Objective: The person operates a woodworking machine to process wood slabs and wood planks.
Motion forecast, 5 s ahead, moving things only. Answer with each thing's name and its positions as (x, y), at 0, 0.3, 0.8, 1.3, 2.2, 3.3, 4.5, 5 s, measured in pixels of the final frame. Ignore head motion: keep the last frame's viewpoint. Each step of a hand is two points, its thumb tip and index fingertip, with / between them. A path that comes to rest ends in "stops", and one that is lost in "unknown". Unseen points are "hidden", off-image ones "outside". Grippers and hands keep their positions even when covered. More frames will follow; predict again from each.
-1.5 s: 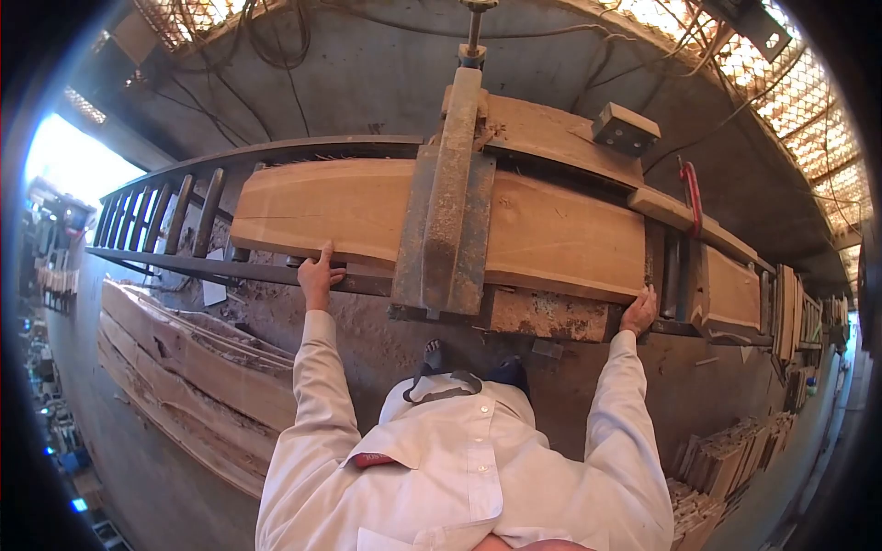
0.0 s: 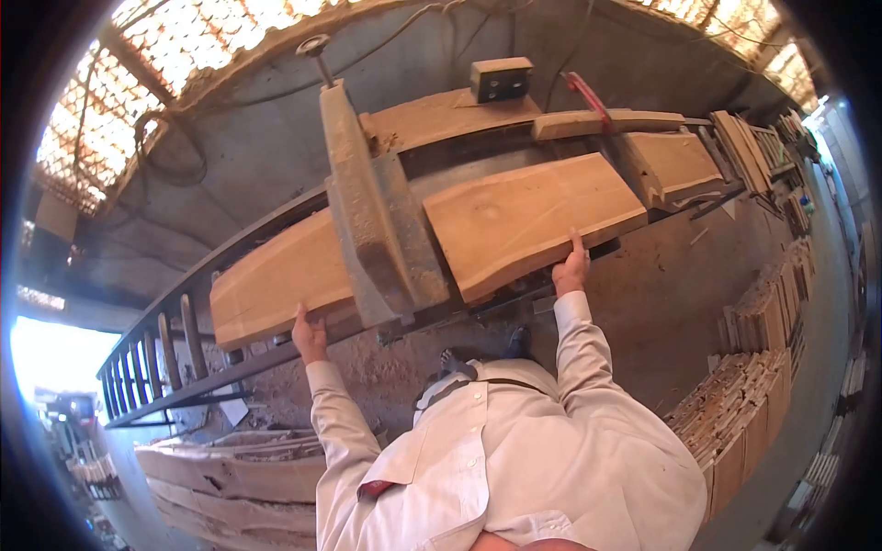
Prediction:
short wood plank with a knot: (535, 220) (590, 233) (681, 189) (676, 159) stops
short wood plank with a cracked end: (287, 280) (288, 280) (428, 290) (505, 233) (523, 191) (522, 194) (499, 208) (505, 204)
left hand: (300, 307)/(301, 302) (304, 310)/(307, 308) (401, 345)/(400, 341) (505, 279)/(492, 276) (511, 233)/(505, 235) (510, 232)/(501, 237) (491, 437)/(490, 443) (487, 420)/(489, 424)
right hand: (572, 232)/(569, 231) (633, 248)/(630, 246) (721, 210)/(712, 204) (693, 173)/(702, 190) (592, 211)/(595, 182) (589, 210)/(593, 180) (584, 216)/(586, 195) (583, 215)/(586, 194)

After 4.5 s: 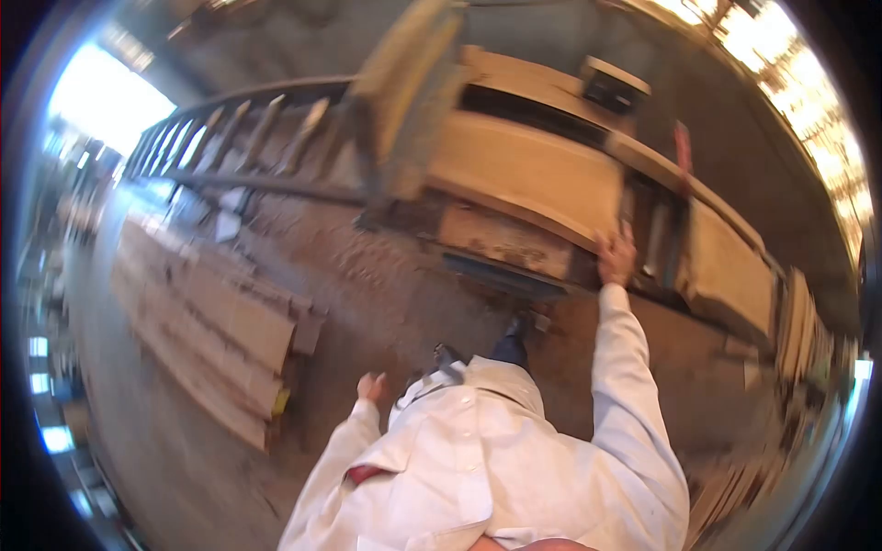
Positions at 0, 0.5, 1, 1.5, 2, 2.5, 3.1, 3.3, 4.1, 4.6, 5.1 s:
short wood plank with a cracked end: (524, 175) (525, 177) (519, 179) (514, 171) (514, 157) (510, 156) (505, 154) (530, 170) (502, 171) stops
longer wood offcut block: hidden hidden hidden hidden hidden hidden (351, 107) (277, 133) (240, 363) (193, 371) hidden
small wood offcut block: hidden hidden hidden hidden hidden hidden (351, 150) (295, 176) (220, 298) (200, 347) hidden
left hand: (386, 375)/(382, 381) (393, 357)/(393, 362) (381, 372)/(382, 377) (323, 269)/(331, 267) (344, 132)/(357, 140) (372, 113)/(392, 120) (344, 113)/(355, 118) (271, 148)/(286, 144) (233, 379)/(242, 372) (279, 338)/(287, 341) (339, 342)/(339, 349)
right hand: (597, 234)/(614, 220) (596, 233)/(614, 219) (596, 232)/(613, 221) (596, 229)/(613, 220) (598, 223)/(613, 219) (587, 208)/(601, 209) (574, 197)/(588, 199) (586, 207)/(597, 209) (535, 178)/(553, 176) (550, 199)/(567, 200) (511, 209)/(496, 215)

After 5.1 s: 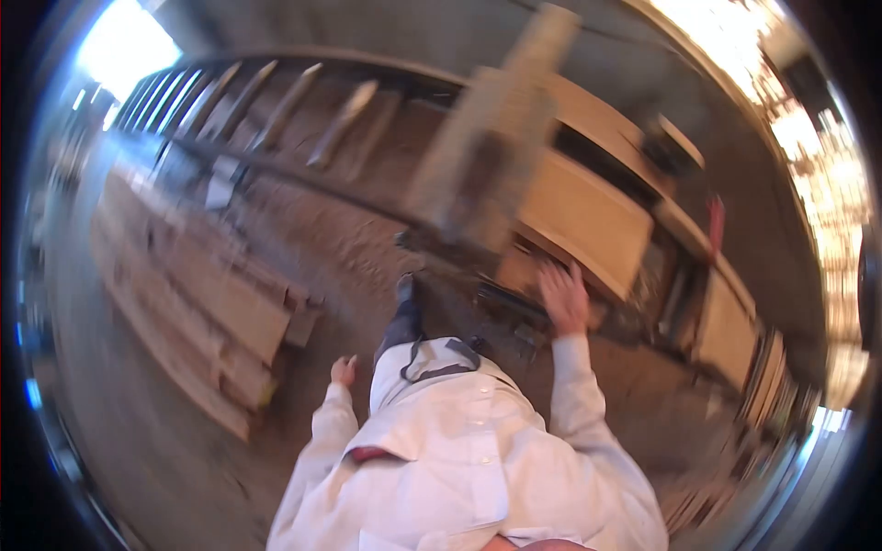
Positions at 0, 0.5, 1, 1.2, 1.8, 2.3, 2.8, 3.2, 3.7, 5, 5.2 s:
short wood plank with a knot: (726, 331) (726, 331) (726, 331) (726, 331) (726, 331) (724, 343) (741, 380) (769, 410) (775, 446) (705, 530) (696, 535)
short wood plank with a cracked end: (582, 220) (603, 246) (618, 355) (650, 393) (617, 474) (576, 536) (566, 497) (617, 494) (629, 495) (655, 475) (656, 475)
left hand: (356, 356)/(353, 361) (368, 392)/(362, 392) (387, 345)/(382, 343) (399, 325)/(396, 326) (626, 377)/(617, 378) (717, 331)/(705, 331) (734, 381)/(728, 371) (768, 411)/(764, 403) (777, 441)/(776, 436) (710, 524)/(710, 523) (702, 526)/(702, 525)
right hand: (578, 268)/(555, 264) (589, 268)/(582, 265) (629, 381)/(627, 372) (657, 429)/(655, 416) (611, 493)/(611, 492) (574, 537)/(569, 539) (557, 500)/(553, 504) (613, 494)/(608, 499) (634, 495)/(628, 499) (671, 467)/(667, 466) (674, 466)/(670, 465)

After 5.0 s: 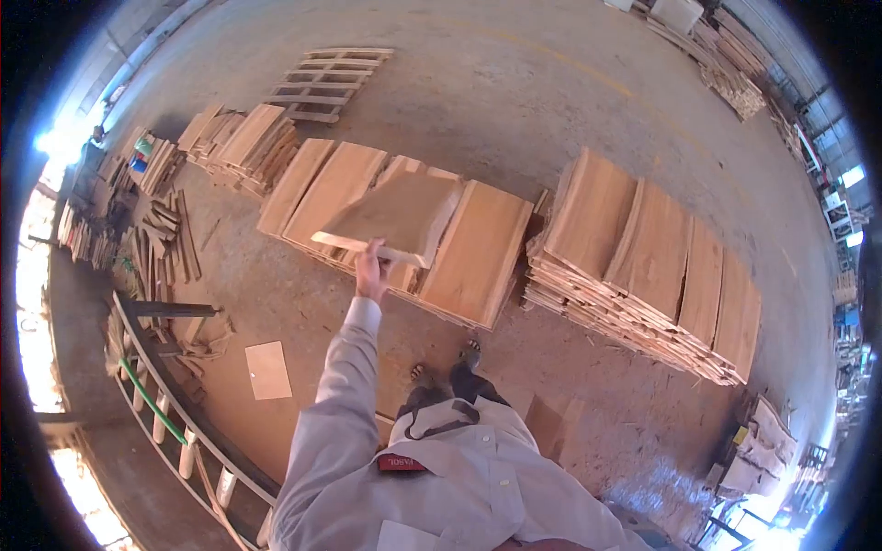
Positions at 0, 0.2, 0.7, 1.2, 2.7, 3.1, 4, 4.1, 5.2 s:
short wood plank with a knot: (393, 216) (408, 195) (412, 217) (402, 207) (417, 196) (417, 196) (417, 196) (417, 196) hidden
short wood plank with a cracked end: (551, 430) (544, 428) (555, 412) (534, 365) (443, 217) (379, 222) (347, 198) (347, 198) hidden
left hand: (381, 240)/(381, 244) (389, 223)/(388, 227) (399, 272)/(402, 273) (396, 270)/(395, 272) (381, 270)/(389, 281) (317, 236)/(319, 248) (344, 248)/(330, 233) (359, 260)/(347, 248) (575, 387)/(565, 381)
right hand: (539, 456)/(546, 456) (534, 456)/(541, 457) (548, 429)/(554, 430) (527, 378)/(542, 370) (418, 209)/(424, 210) (375, 190)/(376, 194) (491, 364)/(493, 361) (501, 387)/(503, 384) (533, 489)/(529, 486)

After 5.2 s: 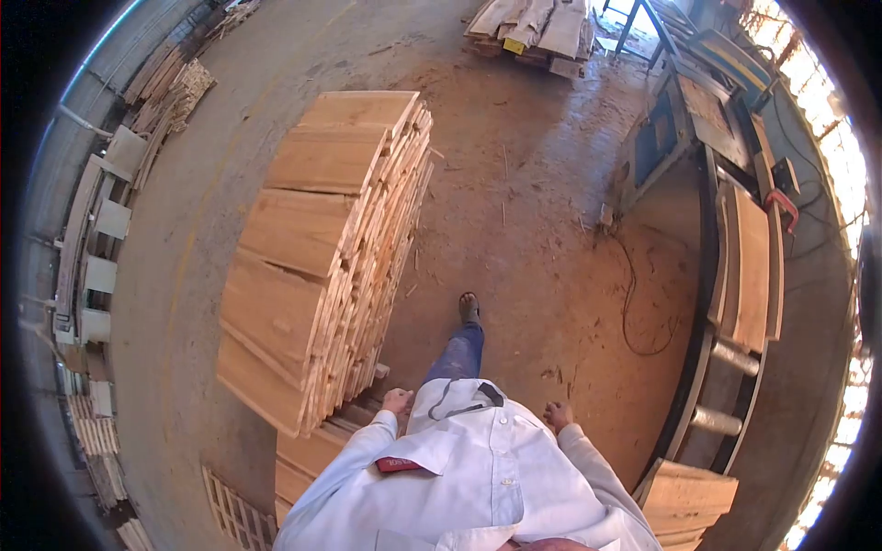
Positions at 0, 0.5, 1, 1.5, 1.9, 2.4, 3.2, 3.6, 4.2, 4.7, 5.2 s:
small wood offcut block: hidden hidden hidden hidden (533, 24) (533, 24) (533, 24) (532, 23) (510, 17) stops
left hand: (413, 391)/(410, 399) (415, 243)/(412, 251) (449, 170)/(445, 179) (481, 102)/(477, 109) (487, 61)/(485, 67) (510, 29)/(506, 33) (532, 9)/(528, 8) (536, 17)/(538, 15) (517, 11)/(514, 7) (517, 14)/(518, 10) (514, 14)/(509, 15)
right hand: (547, 402)/(545, 403) (571, 280)/(570, 282) (579, 226)/(577, 229) (588, 112)/(588, 117) (590, 105)/(590, 107) (582, 74)/(582, 76) (598, 32)/(598, 37) (558, 36)/(556, 39) (562, 20)/(563, 26) (549, 24)/(549, 29) (551, 25)/(550, 31)

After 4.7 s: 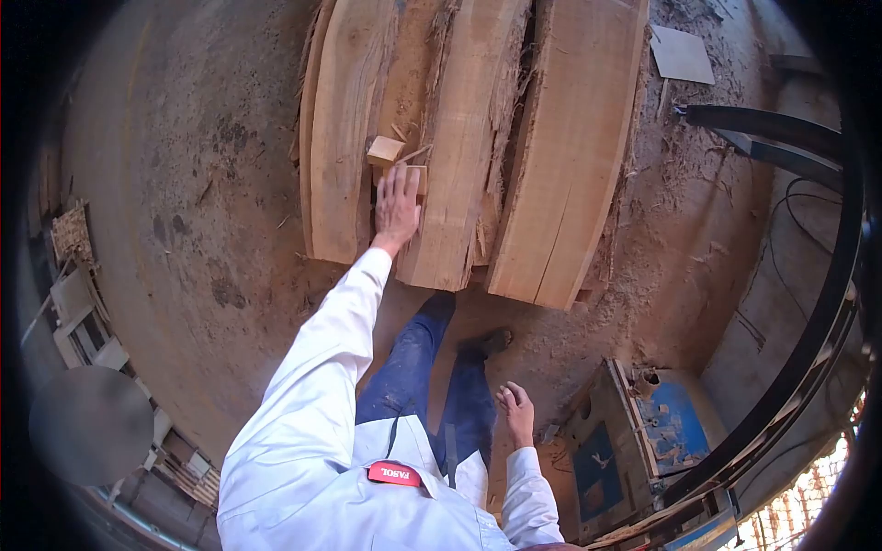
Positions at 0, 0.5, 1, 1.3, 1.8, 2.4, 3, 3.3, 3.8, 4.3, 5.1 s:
longer wood offcut block: (411, 179) (399, 160) stops
long bark-edged wood slab: (469, 117) (469, 117) (469, 117) (485, 42) outside (650, 297) outside outside outside (626, 501) outside
left hand: (414, 201)/(411, 172) (402, 156)/(388, 148) (422, 264)/(403, 260) (417, 278)/(400, 273) (409, 331)/(402, 313) (465, 382)/(466, 361) (564, 465)/(551, 429) (602, 450)/(588, 411) (609, 445)/(611, 429) (581, 475)/(580, 463) (564, 510)/(551, 507)
right hand: (509, 390)/(508, 384) (513, 389)/(512, 383) (494, 382)/(495, 376) (494, 383)/(495, 377) (461, 353)/(448, 339) (502, 388)/(495, 367) (567, 525)/(568, 513) outside outside (599, 534)/(600, 530) (580, 520)/(579, 515)

